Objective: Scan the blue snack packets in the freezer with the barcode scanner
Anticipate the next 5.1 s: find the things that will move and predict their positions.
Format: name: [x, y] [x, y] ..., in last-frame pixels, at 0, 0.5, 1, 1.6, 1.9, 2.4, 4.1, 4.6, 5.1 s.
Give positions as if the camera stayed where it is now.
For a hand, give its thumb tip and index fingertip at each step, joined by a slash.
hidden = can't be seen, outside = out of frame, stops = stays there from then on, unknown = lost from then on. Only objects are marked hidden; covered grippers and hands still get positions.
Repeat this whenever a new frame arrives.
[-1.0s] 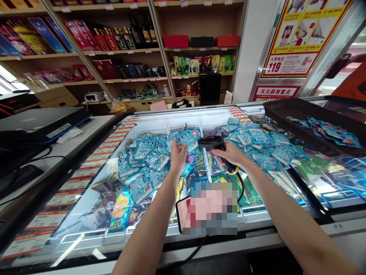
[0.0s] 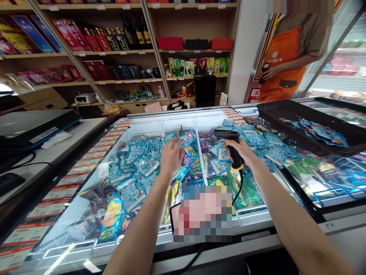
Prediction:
black barcode scanner: [232, 141] [233, 139] [231, 141] [231, 140] [230, 141] [230, 142] [220, 147] [219, 148] [222, 146]
blue snack packet: hidden [219, 149] [202, 144] [206, 146] [204, 146] [186, 142] hidden [183, 140] hidden
blue snack packet: [220, 166] [221, 164] [208, 161] stops
left hand: [184, 150]/[186, 142] [218, 171]/[223, 158] [200, 155]/[199, 149] [203, 152]/[203, 145] [208, 151]/[203, 141] [186, 144]/[181, 142] unknown
right hand: [226, 141]/[225, 145] [228, 140]/[226, 143] [225, 142]/[225, 145] [225, 142]/[224, 146] [224, 143]/[224, 147] [224, 144]/[224, 149] [215, 154]/[218, 159] [214, 155]/[217, 160] [217, 149]/[217, 152]

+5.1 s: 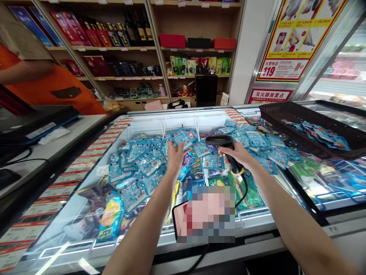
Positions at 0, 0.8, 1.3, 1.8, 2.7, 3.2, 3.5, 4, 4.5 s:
black barcode scanner: [226, 146] [223, 144] [224, 143] [223, 143] [216, 147] stops
blue snack packet: [201, 149] [201, 149] [201, 148] [184, 140] stops
right hand: [221, 149]/[220, 152] [221, 144]/[216, 146] [220, 143]/[217, 148] [221, 144]/[215, 147] [211, 152]/[213, 156] stops

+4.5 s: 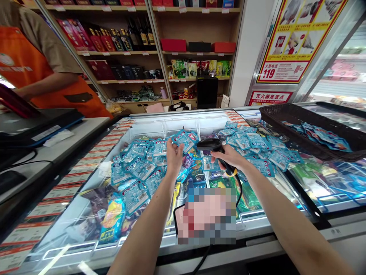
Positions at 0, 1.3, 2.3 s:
black barcode scanner: [217, 149] [222, 146] [226, 143]
blue snack packet: [185, 141] [181, 142] [176, 145]
blue snack packet: [210, 163] [210, 163] [204, 152]
left hand: [184, 144]/[177, 139] [182, 144]/[171, 135] [204, 157]/[199, 149]
right hand: [213, 155]/[215, 158] [216, 150]/[215, 153] [221, 146]/[220, 150]

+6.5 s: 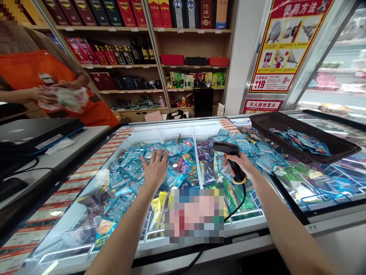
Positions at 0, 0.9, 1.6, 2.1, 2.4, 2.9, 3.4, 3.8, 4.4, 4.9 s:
black barcode scanner: [232, 154] [262, 140] [243, 149] [229, 153] [222, 151] [219, 153] [218, 155] [212, 161] [211, 161] [204, 156]
bunch of blue snack packets: [248, 150] [239, 154] [215, 156] [205, 158] [196, 157] stops
blue snack packet: hidden hidden hidden hidden hidden [194, 162] [186, 155] [183, 153] [181, 153] [179, 152]
left hand: [169, 161]/[170, 152] [256, 168]/[257, 151] [221, 157]/[221, 150] [192, 152]/[190, 144] [184, 154]/[183, 148] [206, 178]/[204, 164] [184, 156]/[179, 158] [181, 156]/[176, 157] stops
right hand: [229, 156]/[225, 157] [256, 140]/[253, 146] [238, 151]/[239, 158] [225, 157]/[227, 165] [217, 155]/[219, 160] [215, 157]/[217, 164] [213, 160]/[216, 166] [209, 167]/[211, 170] [208, 168]/[211, 172] [201, 161]/[202, 163]

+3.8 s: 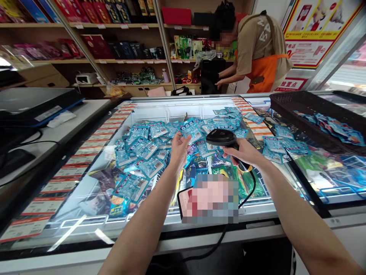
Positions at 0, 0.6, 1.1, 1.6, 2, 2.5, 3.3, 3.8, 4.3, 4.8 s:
black barcode scanner: [228, 143] [226, 143] [219, 137] [223, 139] [223, 139] [230, 135] [231, 134] [231, 135] [228, 136] [223, 140]
blue snack packet: [192, 132] [190, 132] [188, 131] [189, 131] [189, 131] [168, 125] [174, 130] hidden hidden hidden
blue snack packet: hidden hidden hidden hidden hidden hidden [198, 142] [191, 140] [188, 136] [187, 133]
left hand: [191, 136]/[185, 136] [192, 136]/[184, 137] [190, 136]/[182, 136] [190, 136]/[183, 135] [191, 136]/[183, 135] [170, 130]/[163, 126] [212, 152]/[206, 137] [195, 147]/[187, 132] [189, 136]/[184, 135] [185, 137]/[182, 134]
right hand: [224, 150]/[225, 153] [222, 151]/[225, 155] [216, 143]/[215, 145] [219, 146]/[221, 152] [219, 147]/[220, 153] [226, 137]/[222, 139] [227, 136]/[224, 139] [227, 137]/[223, 139] [225, 141]/[222, 141] [220, 147]/[219, 148]

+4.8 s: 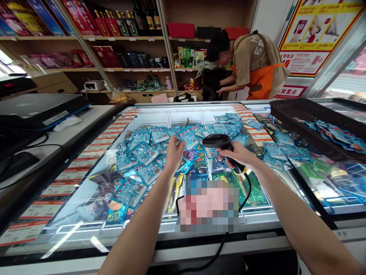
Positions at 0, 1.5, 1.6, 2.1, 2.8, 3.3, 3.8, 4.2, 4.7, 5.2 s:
black barcode scanner: [224, 146] [227, 144] [229, 143] [231, 142] [232, 141] [232, 141] [231, 140] [225, 145] stops
blue snack packet: [188, 138] [175, 138] [173, 137] hidden hidden hidden hidden hidden hidden hidden
blue snack packet: hidden [213, 152] [213, 152] [213, 152] [212, 151] [204, 149] [189, 135] stops
left hand: [186, 142]/[183, 139] [174, 141]/[167, 131] [170, 141]/[161, 130] [193, 145]/[195, 141] [214, 158]/[210, 151] [204, 146]/[201, 144] [189, 139]/[182, 137] stops
right hand: [220, 153]/[219, 154] [224, 150]/[223, 151] [225, 149]/[224, 150] [227, 146]/[226, 148] [228, 145]/[227, 147] [228, 144]/[227, 147] [227, 145]/[225, 147] [223, 153]/[223, 155] stops

